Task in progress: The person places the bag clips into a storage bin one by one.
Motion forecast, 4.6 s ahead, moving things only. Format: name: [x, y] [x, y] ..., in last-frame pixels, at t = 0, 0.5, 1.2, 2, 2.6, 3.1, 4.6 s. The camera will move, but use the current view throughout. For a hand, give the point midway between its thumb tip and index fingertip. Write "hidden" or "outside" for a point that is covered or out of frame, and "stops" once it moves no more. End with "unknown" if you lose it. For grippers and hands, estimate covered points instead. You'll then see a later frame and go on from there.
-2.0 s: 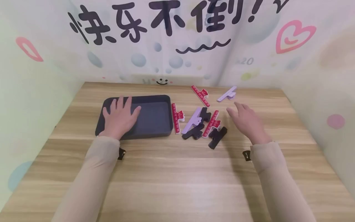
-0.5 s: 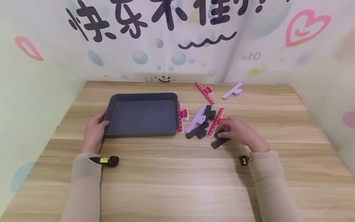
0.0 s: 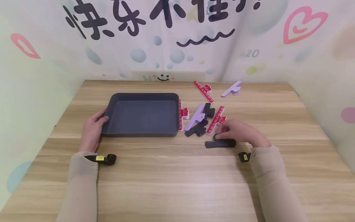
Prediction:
black bag clip: [220, 142] [214, 144] [199, 136] [193, 120] [188, 110] [182, 111] [160, 107]
right hand: [217, 137] [215, 139] [203, 133] [198, 121] [192, 110] [187, 113] [165, 108]

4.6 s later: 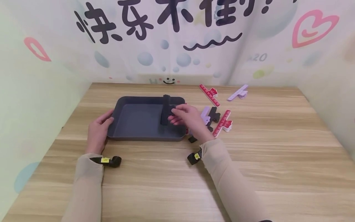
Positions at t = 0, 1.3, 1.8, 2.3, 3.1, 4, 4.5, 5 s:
black bag clip: [166, 110] [164, 123] [162, 126] [163, 129] [161, 132] stops
right hand: [172, 111] [166, 121] [166, 123] [165, 123] [163, 127] [165, 128] [165, 128] [167, 120]

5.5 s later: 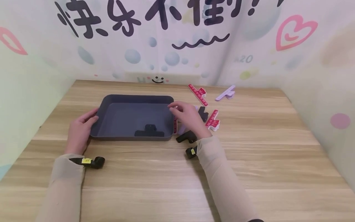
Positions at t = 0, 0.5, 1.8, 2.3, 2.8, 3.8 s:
red and white bag clip: [176, 124] [176, 124] [176, 117] [176, 117] [177, 116] [177, 110]
right hand: [169, 108] [176, 110] [178, 114] [178, 113] [179, 112] [182, 105]

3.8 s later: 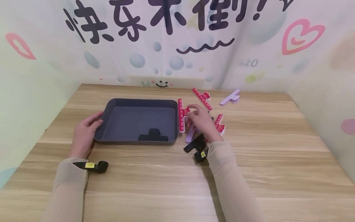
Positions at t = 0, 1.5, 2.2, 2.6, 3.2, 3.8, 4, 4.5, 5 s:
red and white bag clip: [182, 115] [168, 115] [167, 118] [167, 117] [167, 118] [166, 120] stops
right hand: [186, 109] [172, 110] [171, 112] [171, 112] [170, 113] [169, 116] [168, 117] [167, 120] [167, 121]

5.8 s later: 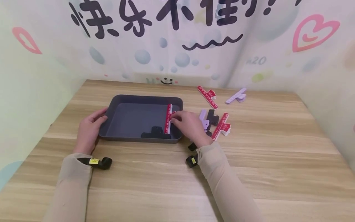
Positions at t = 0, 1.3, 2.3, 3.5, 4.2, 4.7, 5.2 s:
lavender bag clip: [203, 120] [203, 120] [203, 120] [199, 125] [197, 124] [195, 125] [194, 124]
right hand: [171, 120] [171, 122] [194, 113] [200, 118] [198, 119] [196, 123] [196, 118]

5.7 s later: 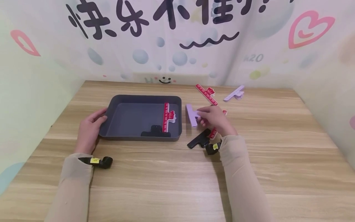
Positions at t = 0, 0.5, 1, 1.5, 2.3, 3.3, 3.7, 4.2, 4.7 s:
lavender bag clip: [192, 115] [191, 114] [192, 113] [190, 112] [176, 114] [167, 118] [167, 118] stops
right hand: [196, 113] [196, 111] [196, 108] [194, 106] [179, 109] [170, 115] [170, 114] [169, 115] [167, 116]

